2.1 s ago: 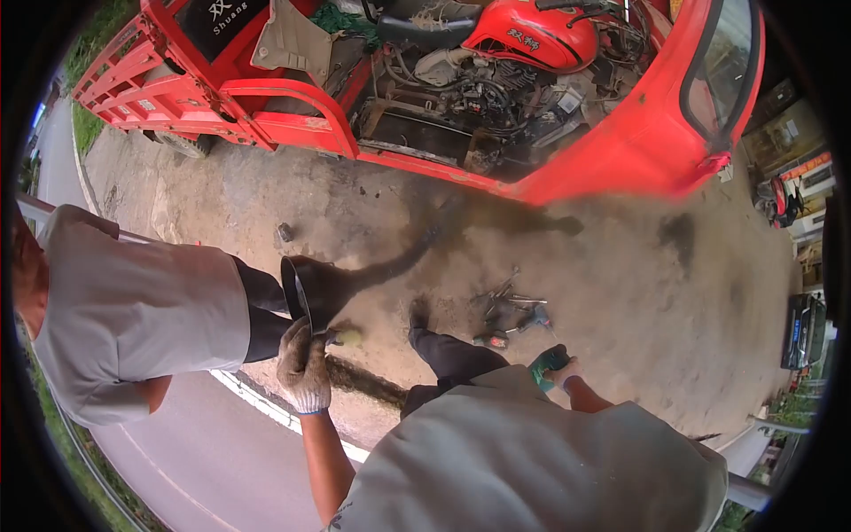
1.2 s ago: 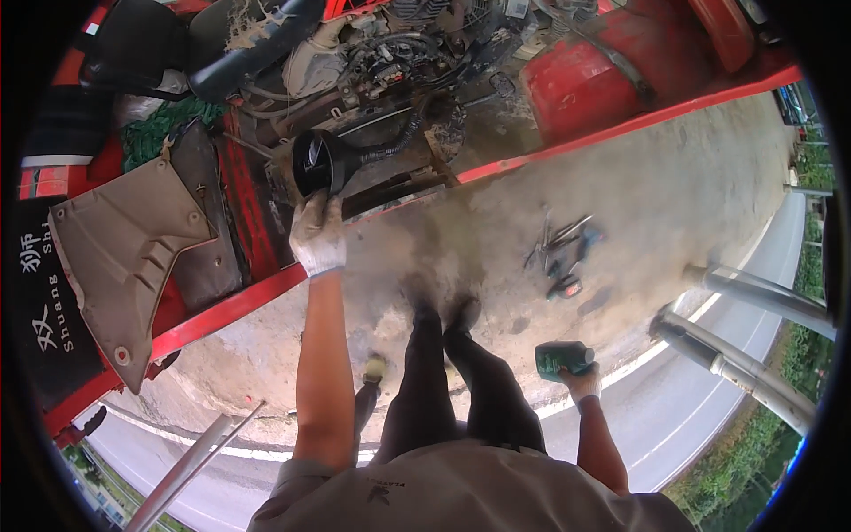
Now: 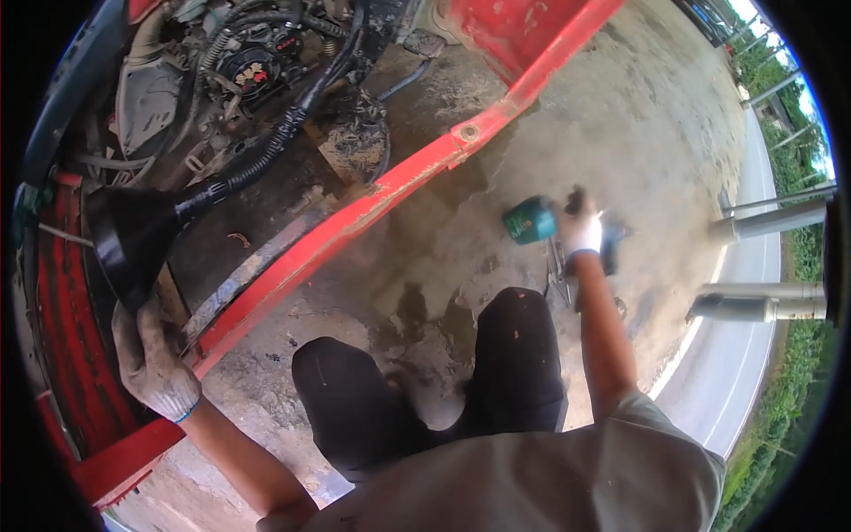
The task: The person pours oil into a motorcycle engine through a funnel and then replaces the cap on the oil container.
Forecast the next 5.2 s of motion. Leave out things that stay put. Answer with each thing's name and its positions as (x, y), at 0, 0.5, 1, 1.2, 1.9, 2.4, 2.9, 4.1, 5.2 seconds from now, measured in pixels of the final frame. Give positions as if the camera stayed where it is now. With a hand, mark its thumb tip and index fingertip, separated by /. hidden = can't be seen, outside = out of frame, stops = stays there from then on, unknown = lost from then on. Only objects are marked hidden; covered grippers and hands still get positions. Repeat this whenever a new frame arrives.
black funnel with flexible spout: (144, 233) (53, 168) (101, 114) (110, 113) (133, 106) (138, 8) outside (304, 83) (272, 69)
left hand: (142, 310)/(136, 292) (51, 288)/(37, 263) (88, 187)/(80, 171) (95, 184)/(87, 166) (120, 169)/(115, 154) (127, 48)/(142, 33) (239, 14)/(258, 0) (209, 66)/(219, 44) (196, 77)/(192, 88)
right hand: (551, 205)/(573, 189) (197, 128)/(199, 72) (154, 142)/(167, 113) (155, 141)/(168, 115) (173, 93)/(187, 86) (229, 17)/(243, 11) (350, 72)/(355, 67) (343, 72)/(344, 66) (339, 73)/(343, 71)

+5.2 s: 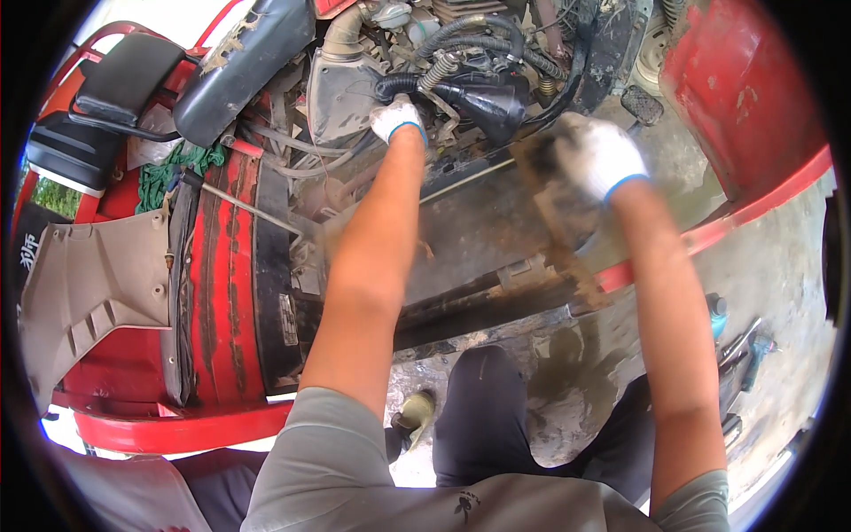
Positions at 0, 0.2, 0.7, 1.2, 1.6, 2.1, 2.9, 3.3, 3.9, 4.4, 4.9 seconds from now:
black funnel with flexible spout: (485, 104) (472, 88) (504, 101) (507, 130) (519, 132) (507, 122) stops
teal oil bottle: (717, 317) (717, 317) (717, 317) (717, 317) (717, 317) (717, 317) (694, 316) stops
left hand: (403, 93)/(398, 103) (388, 102)/(378, 107) (409, 95)/(395, 100) (399, 113)/(397, 116) (410, 110)/(406, 107) (591, 376)/(580, 361) (689, 335)/(684, 294) (688, 332)/(684, 295) (693, 327)/(682, 298) (691, 328)/(684, 291) (687, 325)/(679, 287)

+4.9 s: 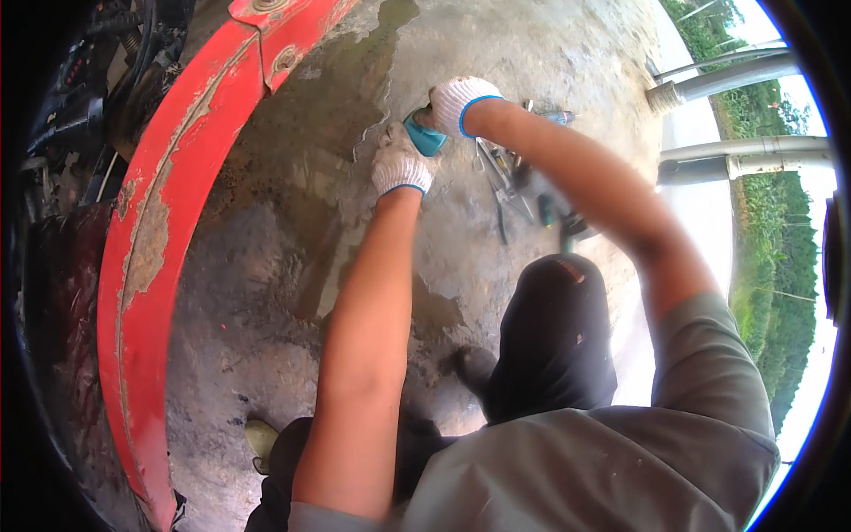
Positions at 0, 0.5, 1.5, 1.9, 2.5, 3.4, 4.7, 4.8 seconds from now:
dark bottle cap: hidden hidden (442, 107) (434, 108) (463, 156) (506, 238) stops
right hand: (419, 118)/(442, 112) (406, 119)/(438, 116) (421, 115)/(421, 95) (428, 124)/(413, 92) (514, 254)/(513, 236) (456, 117)/(448, 103) (529, 216)/(528, 205) (534, 222)/(534, 210)

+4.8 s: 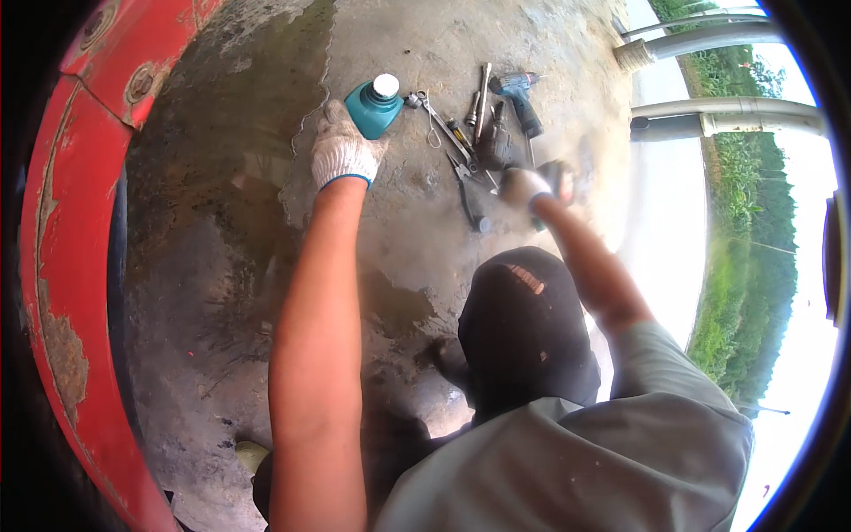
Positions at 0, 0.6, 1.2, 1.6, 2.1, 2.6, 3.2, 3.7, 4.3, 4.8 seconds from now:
dark-handled needle-nose pliers: (464, 176) (457, 181) (459, 81) (445, 57) (393, 123) (484, 212) (490, 216) stops
right hand: (499, 195)/(498, 182) (460, 196)/(473, 169) (441, 95)/(448, 83) (421, 91)/(422, 84) (399, 98)/(399, 108) (473, 193)/(483, 181) (396, 95)/(397, 88) (398, 77)/(398, 79) (417, 77)/(411, 97) (421, 129)/(420, 127)

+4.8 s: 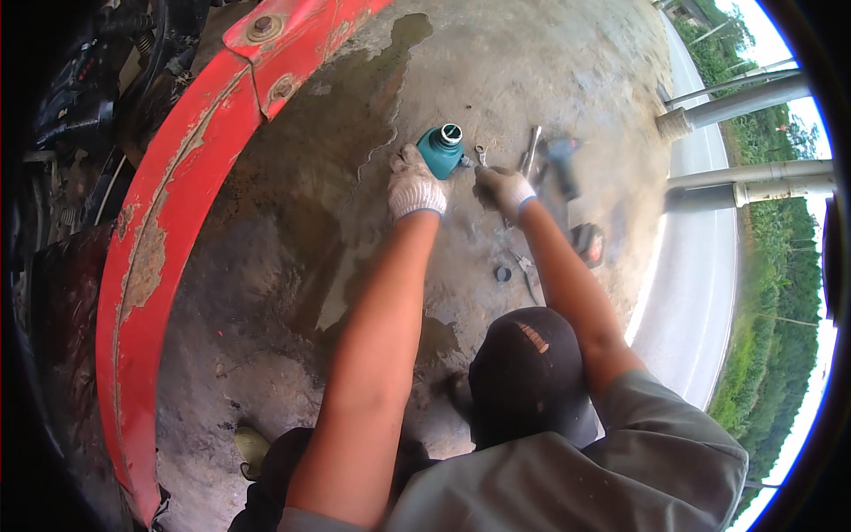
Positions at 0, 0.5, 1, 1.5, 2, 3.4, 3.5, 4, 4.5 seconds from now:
teal oil bottle: (440, 152) (445, 160) (470, 174) (586, 49) outside (129, 16) hidden hidden hidden
left hand: (453, 177)/(409, 153) (462, 176)/(422, 179) (462, 204)/(424, 144) (630, 184)/outside (66, 93)/(74, 89) unknown
right hand: (475, 180)/(474, 178) (436, 179)/(468, 166) (486, 199)/(497, 153) (561, 159)/(555, 73) (363, 175)/outside (87, 146)/outside unknown

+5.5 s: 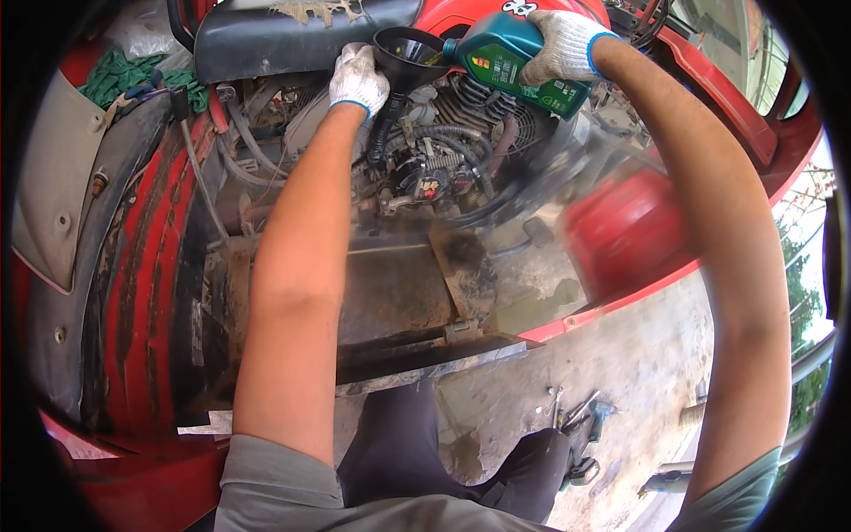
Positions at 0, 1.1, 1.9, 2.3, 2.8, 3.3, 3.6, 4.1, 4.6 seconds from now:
right hand: (529, 78)/(530, 31) (531, 79)/(528, 28) (537, 67)/(534, 20) (536, 66)/(536, 20) (536, 69)/(534, 20) (537, 67)/(536, 16) (540, 65)/(546, 23) (536, 69)/(536, 20) (531, 67)/(527, 18)

